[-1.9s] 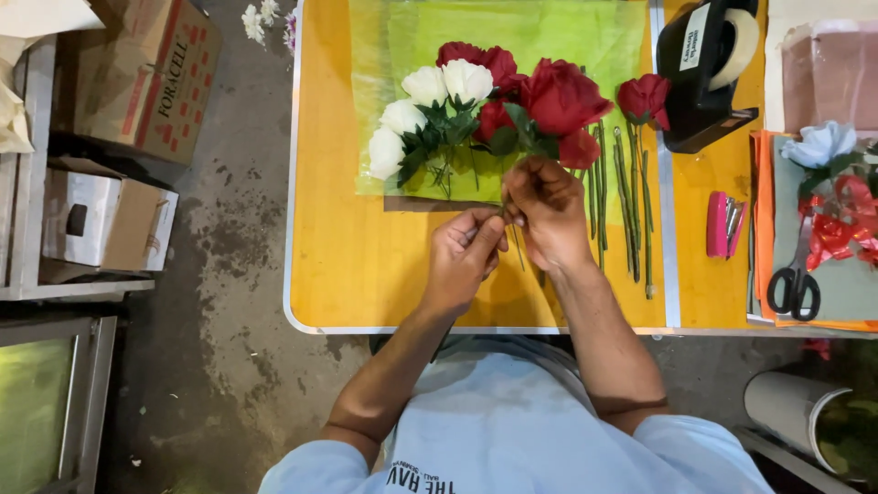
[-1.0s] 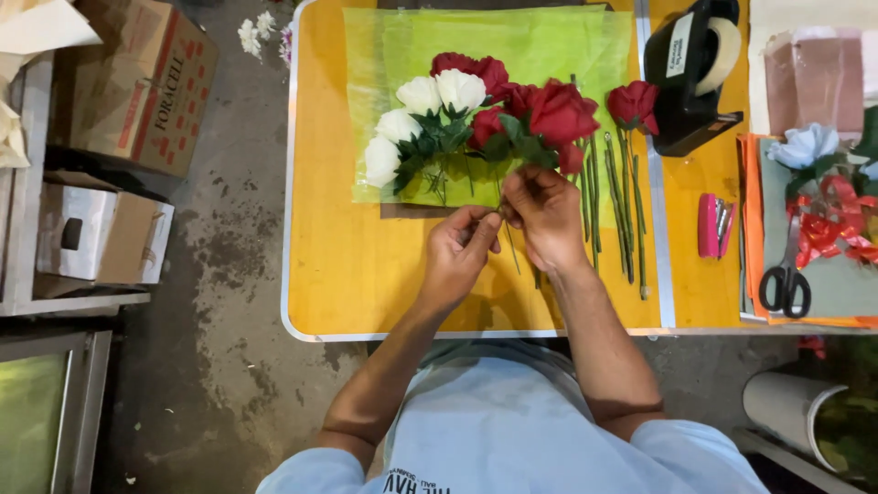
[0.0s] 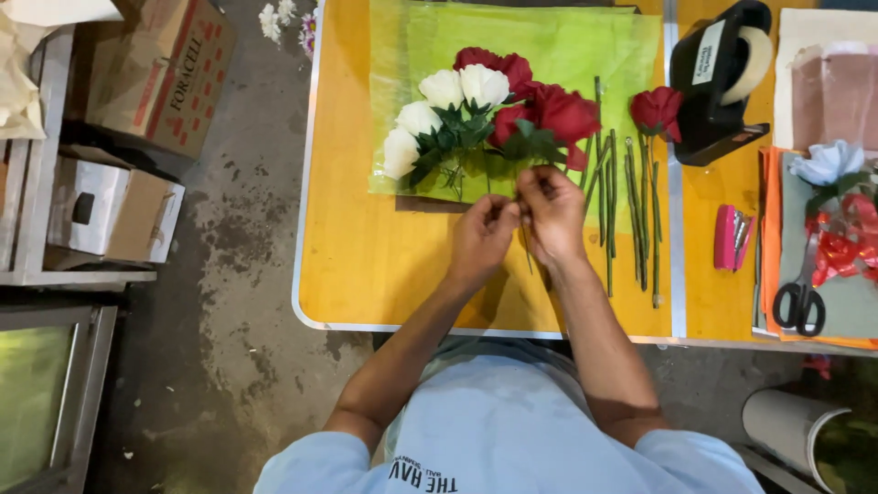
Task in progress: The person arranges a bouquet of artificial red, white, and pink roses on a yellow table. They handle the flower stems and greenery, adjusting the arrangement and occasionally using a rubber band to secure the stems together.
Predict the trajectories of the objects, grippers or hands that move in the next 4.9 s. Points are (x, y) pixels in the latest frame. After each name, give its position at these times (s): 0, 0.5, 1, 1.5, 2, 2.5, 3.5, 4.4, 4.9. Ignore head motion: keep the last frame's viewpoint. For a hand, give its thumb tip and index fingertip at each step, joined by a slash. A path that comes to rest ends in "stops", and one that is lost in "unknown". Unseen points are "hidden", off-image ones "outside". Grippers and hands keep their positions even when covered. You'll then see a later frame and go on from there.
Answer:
red artificial rose: (560, 121) (589, 139) (368, 88) (339, 110) (345, 105) stops
red artificial rose: (547, 101) (547, 101) (547, 101) (547, 101) (554, 101) (597, 99) (447, 165) (452, 169) (456, 169)
green stem stick: hidden (505, 295) (421, 267) (402, 266) (399, 262) (409, 237) stops
left hand: (513, 205)/(515, 203) (538, 229)/(540, 217) (398, 187)/(395, 177) (379, 187)/(365, 176) (373, 189)/(363, 175) (392, 194)/(393, 185) (474, 227)/(483, 222) (477, 233)/(484, 220) (480, 232)/(487, 218)
right hand: (524, 173)/(524, 176) (551, 196)/(552, 186) (453, 213)/(445, 208) (463, 217)/(459, 205) (547, 191)/(542, 183) (565, 183)/(571, 184) (636, 227)/(638, 221) (537, 242)/(532, 236) (613, 243)/(611, 235)

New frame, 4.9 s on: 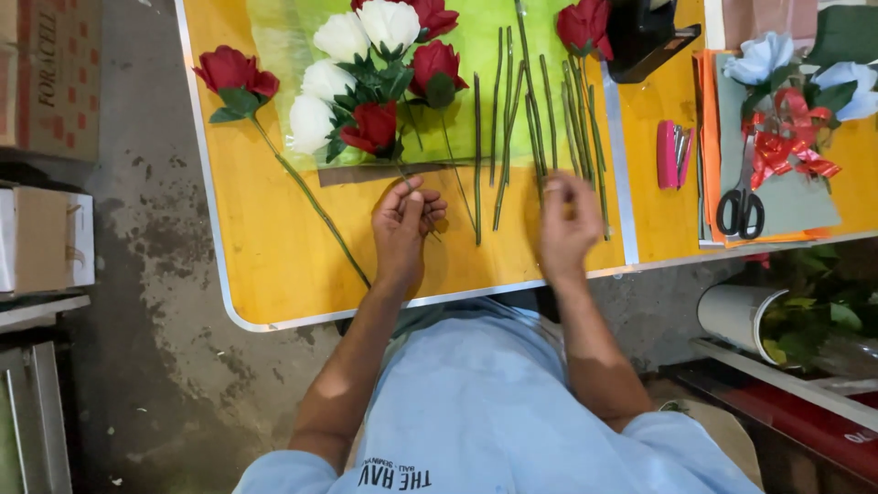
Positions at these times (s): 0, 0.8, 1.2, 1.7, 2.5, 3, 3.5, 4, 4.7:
red artificial rose: (372, 129) (383, 127) (384, 127) (384, 124) (382, 125) (351, 120) (244, 58) (240, 113) (268, 129)
green stem stick: hidden hidden hidden hidden (509, 136) (574, 118) (524, 232) (510, 234) (516, 230)
left hand: (416, 194)/(420, 177) (422, 194)/(426, 177) (422, 195)/(426, 179) (422, 193)/(427, 178) (422, 195)/(427, 181) (407, 184)/(415, 170) (411, 174)/(408, 143) (432, 193)/(437, 175) (441, 192)/(441, 178)
right hand: (555, 182)/(552, 174) (658, 175)/(655, 161) (654, 174)/(650, 162) (642, 171)/(638, 160) (501, 131)/(491, 120) (536, 140)/(533, 132) (500, 221)/(491, 202) (498, 227)/(485, 208) (493, 220)/(486, 206)

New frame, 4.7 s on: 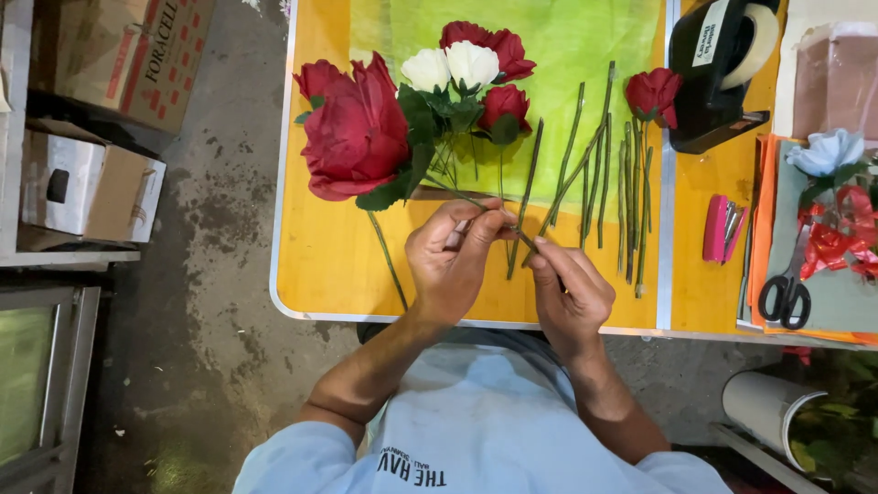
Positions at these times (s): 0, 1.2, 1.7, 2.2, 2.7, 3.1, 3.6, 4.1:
red artificial rose: (357, 137) (452, 83) (460, 55) (470, 75) (452, 67) (454, 84) (450, 87) (454, 101)
green stem stick: (556, 268) (522, 272) (513, 281) (512, 278) (514, 281) (508, 293) (508, 303) (509, 312)
left hand: (493, 219)/(495, 207) (496, 190)/(496, 196) (478, 155)/(486, 164) (483, 169)/(490, 182) (471, 150)/(480, 161) (471, 165)/(485, 199) (470, 181)/(487, 213) (477, 194)/(492, 226)
right hand: (535, 254)/(532, 240) (512, 243)/(501, 235) (505, 233)/(491, 225) (504, 241)/(490, 231) (499, 229)/(492, 220) (489, 231)/(481, 238) (494, 241)/(486, 250) (501, 252)/(487, 255)

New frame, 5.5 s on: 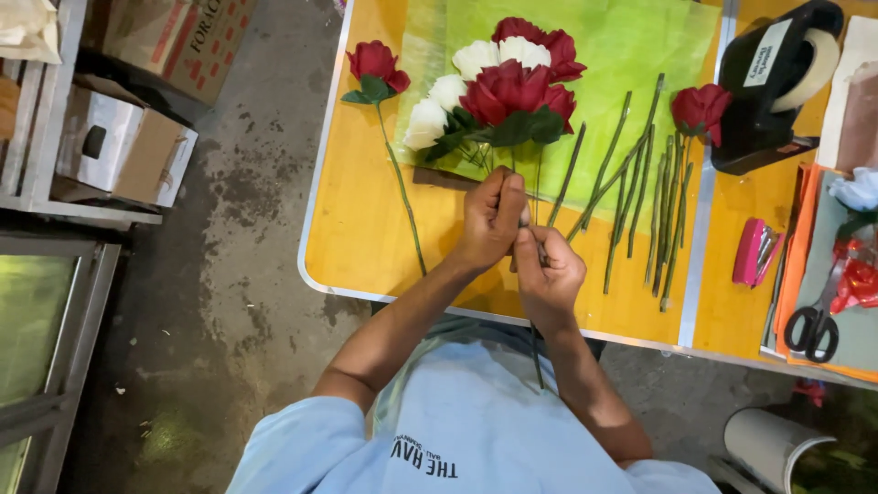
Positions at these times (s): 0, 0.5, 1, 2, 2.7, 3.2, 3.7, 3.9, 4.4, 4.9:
red artificial rose: (375, 69) (375, 69) (375, 69) (367, 62) (355, 37) (367, 44) stops
red artificial rose: (510, 96) (491, 86) (632, 88) (415, 48) (405, 33) (415, 38) stops
red artificial rose: (558, 106) (558, 106) (558, 106) (558, 106) (558, 106) (578, 90) (625, 93) (615, 117) (522, 83) (528, 81)
green stem stick: (410, 214) (410, 214) (410, 214) (414, 224) (404, 209) (408, 190) stops
green stem stick: (531, 302) (509, 281) (555, 262) (445, 216) (416, 199) (424, 189) stops
bunch of white artificial roses: (451, 93) (451, 93) (487, 73) (515, 60) stops
left hand: (517, 178)/(524, 211) (492, 156)/(503, 182) (510, 146)/(495, 124) (413, 180)/(408, 172) (401, 153)/(390, 149) (400, 177)/(397, 168) (534, 223)/(535, 208) (548, 237)/(550, 225) (502, 217)/(504, 211) (505, 215)/(506, 208)
right hand: (524, 231)/(511, 240) (504, 217)/(495, 215) (577, 216)/(570, 208) (434, 153)/(432, 150) (408, 137)/(412, 125) (545, 188)/(555, 182) (558, 197)/(577, 188) (550, 218)/(570, 204) (724, 241)/(728, 232) (698, 242)/(704, 233)

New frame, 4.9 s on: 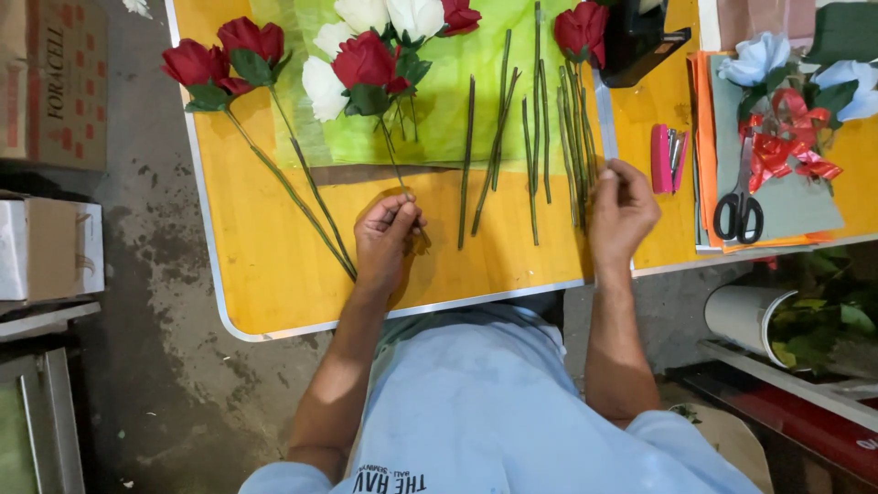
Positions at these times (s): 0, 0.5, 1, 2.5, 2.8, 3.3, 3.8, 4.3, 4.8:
red artificial rose: (368, 69) (360, 76) (347, 69) outside outside (9, 41) (72, 22) outside outside
green stem stick: (530, 172) (531, 155) (510, 230) (459, 241) (458, 243) (457, 245) (455, 244) (446, 249) (446, 249)
left hand: (412, 206)/(413, 198) (411, 209)/(411, 202) (410, 205)/(412, 199) (365, 158)/(367, 147) (355, 160)/(361, 147) (360, 159)/(366, 149) (371, 153)/(374, 149) (389, 131)/(405, 130) (379, 92)/(386, 84)
right hand: (604, 173)/(607, 162) (531, 165)/(534, 151) (480, 211)/(476, 199) (467, 234)/(461, 220) (465, 235)/(457, 220) (466, 235)/(457, 222) (464, 236)/(458, 223) (459, 229)/(455, 215) (459, 229)/(453, 214)

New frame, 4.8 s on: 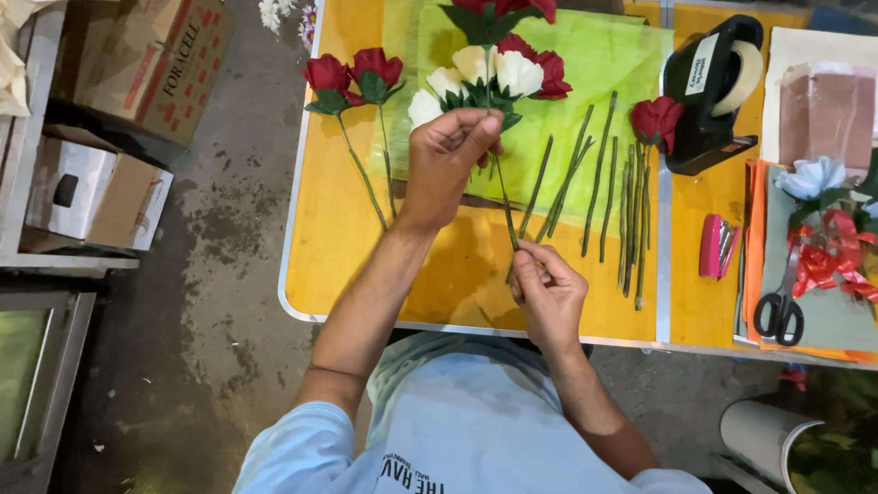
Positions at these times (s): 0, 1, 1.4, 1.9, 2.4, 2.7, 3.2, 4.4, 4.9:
red artificial rose: (494, 11) (482, 39) (474, 45) (492, 38) (421, 35) (510, 17) (642, 38) (678, 43) (739, 68)
green stem stick: (521, 263) (516, 269) (512, 276) (509, 279) (491, 291) (506, 275) (477, 255) (466, 265) (477, 286)
left hand: (497, 122)/(503, 118) (510, 154)/(515, 163) (505, 159)/(511, 169) (494, 149)/(499, 157) (442, 122)/(475, 152) (509, 164)/(526, 170) (520, 210)/(530, 200) (503, 207)/(515, 213) (523, 248)/(528, 264)
right hand: (522, 257)/(519, 243) (515, 263)/(503, 252) (510, 264)/(497, 258) (508, 255)/(497, 250) (484, 254)/(476, 254) (511, 224)/(505, 231) (548, 167)/(541, 166) (566, 168)/(560, 156) (563, 193)/(556, 203)

